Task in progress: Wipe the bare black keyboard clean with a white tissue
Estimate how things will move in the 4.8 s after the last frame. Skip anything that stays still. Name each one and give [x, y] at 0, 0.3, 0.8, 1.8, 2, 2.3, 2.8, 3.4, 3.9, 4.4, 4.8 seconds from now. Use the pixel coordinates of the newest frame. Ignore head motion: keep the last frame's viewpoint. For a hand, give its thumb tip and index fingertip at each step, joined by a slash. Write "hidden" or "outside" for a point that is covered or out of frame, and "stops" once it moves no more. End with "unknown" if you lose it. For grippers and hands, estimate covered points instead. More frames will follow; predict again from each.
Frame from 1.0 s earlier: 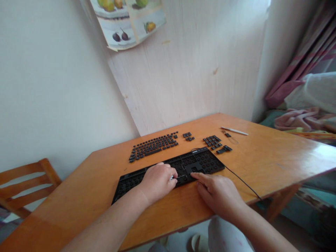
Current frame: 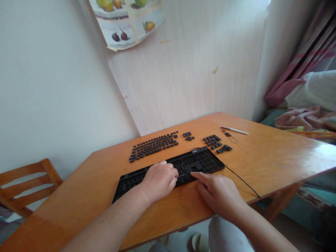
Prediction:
crumpled white tissue: [175, 178] [172, 175] [170, 173] outside outside outside outside outside outside outside outside
left hand: [175, 179]/[175, 181] [173, 177]/[176, 181] [172, 177]/[175, 180] [178, 238]/[182, 238] [159, 231]/[168, 231] [152, 251]/[163, 251] outside outside outside/[164, 248] outside/[155, 250] outside/[150, 240]
right hand: [201, 182]/[192, 175] [201, 182]/[192, 175] [201, 182]/[191, 176] [201, 200]/[191, 191] [191, 232]/[180, 218] outside outside outside outside/[157, 240] outside outside

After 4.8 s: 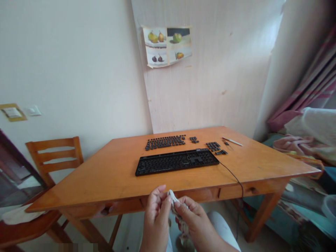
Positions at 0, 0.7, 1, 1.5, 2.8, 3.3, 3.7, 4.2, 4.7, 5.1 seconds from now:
crumpled white tissue: [174, 202] [176, 203] [177, 203] [177, 207] [177, 214] [179, 219] [179, 216] [178, 213] [180, 214] [172, 211]
left hand: [169, 196]/[166, 188] [168, 200]/[173, 199] [172, 202]/[175, 201] [168, 206]/[169, 204] [169, 210]/[170, 214] [169, 214]/[172, 216] [171, 211]/[170, 221] [171, 212]/[169, 220] [174, 211]/[175, 223] [171, 208]/[174, 218]
right hand: [179, 202]/[178, 212] [177, 200]/[175, 208] [177, 200]/[177, 208] [174, 211]/[172, 206] [173, 212]/[173, 219] [177, 209]/[177, 219] [175, 211]/[175, 217] [173, 215]/[175, 219] [176, 216]/[174, 219] [176, 218]/[171, 212]

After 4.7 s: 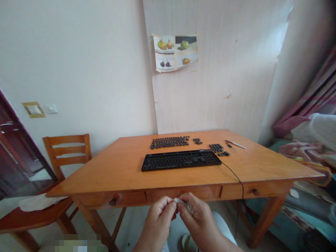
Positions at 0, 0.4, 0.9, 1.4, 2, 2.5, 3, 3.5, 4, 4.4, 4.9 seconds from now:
crumpled white tissue: [183, 204] [176, 201] [180, 200] [179, 196] [184, 169] [184, 174] stops
left hand: [177, 201]/[178, 212] [175, 198]/[177, 209] [174, 196]/[177, 204] [171, 194]/[175, 201] [134, 160]/[140, 163] [140, 159]/[144, 166] [143, 160]/[145, 166] [143, 160]/[145, 166] [145, 156]/[146, 165] [142, 157]/[143, 166] [147, 160]/[146, 164]
right hand: [179, 205]/[178, 209] [180, 208]/[174, 203] [178, 198]/[176, 203] [174, 197]/[173, 202] [179, 168]/[179, 171] [180, 174]/[179, 174] stops

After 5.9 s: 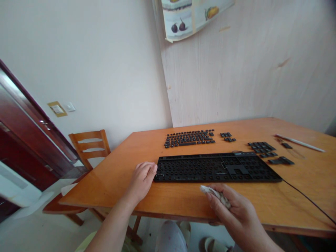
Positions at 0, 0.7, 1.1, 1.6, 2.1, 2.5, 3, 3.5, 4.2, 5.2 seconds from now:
crumpled white tissue: [216, 196] [189, 174] [181, 167] [178, 166] [169, 166] [163, 167] [162, 168] [179, 167] [201, 165] [217, 163]
left hand: [156, 168]/[156, 176] [157, 181]/[156, 171] [157, 182]/[158, 173] [157, 182]/[158, 174] [157, 183]/[157, 171] [157, 183]/[156, 170] [157, 182]/[157, 171] [157, 180]/[159, 172] stops
right hand: [211, 196]/[206, 193] [185, 174]/[187, 178] [179, 169]/[183, 171] [178, 168]/[180, 170] [169, 169]/[171, 172] [162, 168]/[165, 172] [162, 170]/[164, 172] [179, 169]/[182, 169] [203, 168]/[204, 167] [221, 167]/[222, 166]

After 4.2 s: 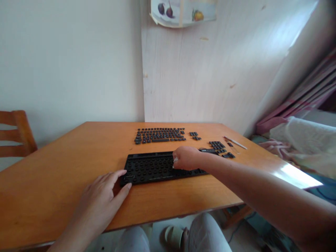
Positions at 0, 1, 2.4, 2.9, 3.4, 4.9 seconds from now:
crumpled white tissue: [175, 162] [189, 160] [166, 168] [180, 166] [185, 167] [206, 186]
left hand: [129, 185]/[126, 173] [129, 183]/[125, 173] [130, 183]/[127, 173] [130, 184]/[125, 172] [129, 185]/[125, 173] [156, 192]/[156, 183]
right hand: [177, 166]/[178, 164] [193, 163]/[192, 162] [168, 173]/[168, 170] [183, 170]/[183, 168] [188, 169]/[188, 168] [202, 175]/[200, 178]

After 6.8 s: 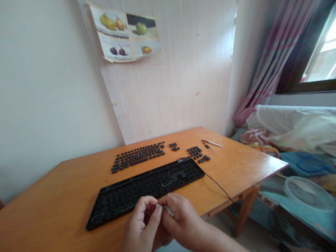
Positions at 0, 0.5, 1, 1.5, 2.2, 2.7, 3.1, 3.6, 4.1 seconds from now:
crumpled white tissue: [168, 210] [167, 211] [194, 181] [194, 165] [192, 165] [192, 167] [193, 169] [195, 171] [194, 173]
left hand: [161, 208]/[160, 209] [158, 202]/[157, 210] [170, 168]/[168, 170] [177, 177]/[169, 166] [179, 185]/[170, 169] [179, 192]/[170, 168] stops
right hand: [163, 214]/[158, 211] [161, 215]/[159, 209] [187, 177]/[186, 181] [191, 163]/[192, 162] [185, 163]/[185, 164] [185, 165]/[186, 166] [187, 166]/[188, 169] [188, 168]/[189, 170] [191, 171]/[192, 173]

